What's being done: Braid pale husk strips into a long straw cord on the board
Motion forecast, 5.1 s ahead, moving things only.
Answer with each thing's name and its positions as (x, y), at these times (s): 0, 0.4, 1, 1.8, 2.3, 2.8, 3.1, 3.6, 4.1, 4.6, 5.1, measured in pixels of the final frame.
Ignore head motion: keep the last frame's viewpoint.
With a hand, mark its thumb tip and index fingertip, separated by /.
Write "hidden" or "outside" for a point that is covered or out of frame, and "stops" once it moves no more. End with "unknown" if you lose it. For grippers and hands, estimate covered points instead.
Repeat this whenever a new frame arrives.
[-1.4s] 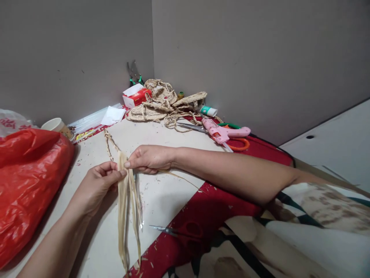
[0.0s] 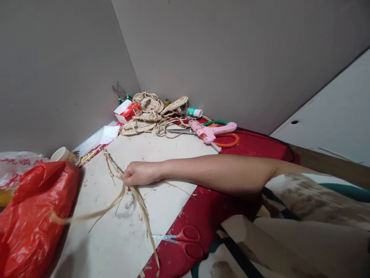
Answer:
long pale husk strip: (81, 218) (76, 230) (67, 251) stops
right hand: (127, 185)/(131, 190) (125, 186)/(132, 189) (125, 185)/(133, 189) (121, 186)/(127, 193) (118, 188)/(127, 195) (121, 194)/(136, 191) (116, 195)/(135, 187) (114, 189)/(132, 190) (117, 188)/(129, 189) (121, 195)/(127, 193) (124, 191)/(128, 195)

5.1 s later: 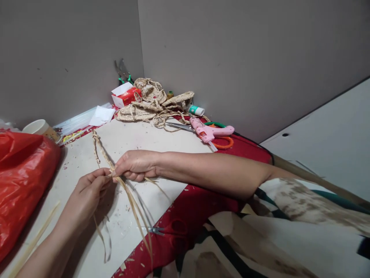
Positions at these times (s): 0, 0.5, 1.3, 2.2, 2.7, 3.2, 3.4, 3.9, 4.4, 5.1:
left hand: (114, 179)/(113, 180) (117, 171)/(112, 186) (119, 173)/(116, 187) (117, 175)/(114, 186) (118, 176)/(117, 183) (116, 188)/(113, 200) (121, 196)/(119, 200) (107, 181)/(104, 191) (117, 178)/(116, 189) (121, 177)/(120, 188)
right hand: (113, 178)/(116, 181) (119, 179)/(124, 178) (122, 180)/(127, 187) (109, 216)/(128, 209) (106, 181)/(126, 179) (112, 180)/(117, 187) (110, 181)/(124, 182) (113, 181)/(114, 187) (116, 184)/(124, 186) (123, 180)/(129, 186)

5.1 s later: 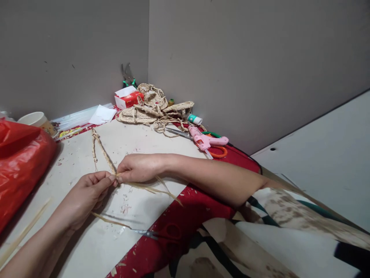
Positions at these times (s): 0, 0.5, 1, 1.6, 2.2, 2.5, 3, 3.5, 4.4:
left hand: (119, 176)/(116, 188) (119, 176)/(111, 188) (116, 177)/(112, 189) (118, 180)/(115, 187) (117, 202)/(111, 203) unknown
right hand: (121, 180)/(126, 186) (119, 195)/(126, 200) unknown

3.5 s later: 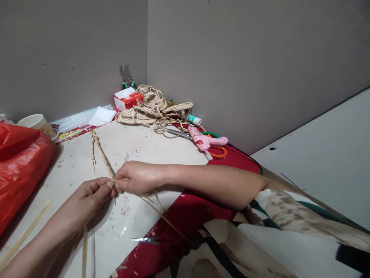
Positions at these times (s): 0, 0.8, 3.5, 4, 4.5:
left hand: (119, 186)/(115, 195) (123, 190)/(117, 197) (117, 183)/(112, 197) (119, 188)/(114, 198) (125, 191)/(121, 199)
right hand: (119, 187)/(120, 195) (125, 215)/(133, 219) (119, 189)/(120, 199) (122, 187)/(127, 195) (131, 217)/(138, 220)

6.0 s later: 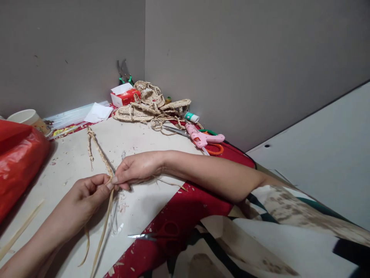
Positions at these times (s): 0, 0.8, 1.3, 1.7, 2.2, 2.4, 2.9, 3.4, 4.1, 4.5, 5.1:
long pale husk strip: (21, 230) (21, 230) (21, 230) (21, 230) (21, 230) (21, 230) (21, 230) (21, 230) (21, 230) (21, 230) (34, 233)
right hand: (110, 188)/(126, 189) (111, 191)/(121, 193) (109, 188)/(110, 197) (114, 191)/(118, 198) (120, 186)/(127, 189) (122, 190)/(132, 194) (128, 237)/(150, 226) (107, 189)/(123, 193) (113, 184)/(129, 184) stops

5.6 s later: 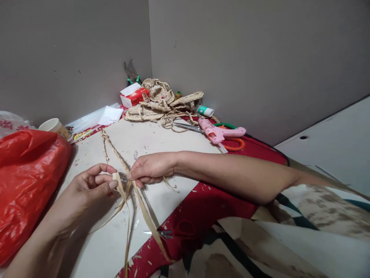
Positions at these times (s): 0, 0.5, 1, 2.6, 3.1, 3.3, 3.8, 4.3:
long pale husk strip: (128, 220) (94, 229) (108, 226) (105, 181) (103, 197) (103, 203) (101, 221) (103, 176)
left hand: (120, 181)/(116, 176) (123, 187)/(117, 194) (120, 185)/(116, 187) unknown
right hand: (127, 179)/(140, 186) (128, 179)/(140, 185) (128, 179)/(140, 186) (133, 183)/(137, 189) (134, 185)/(136, 190) (132, 184)/(135, 192) (126, 181)/(133, 193) (125, 179)/(129, 193)

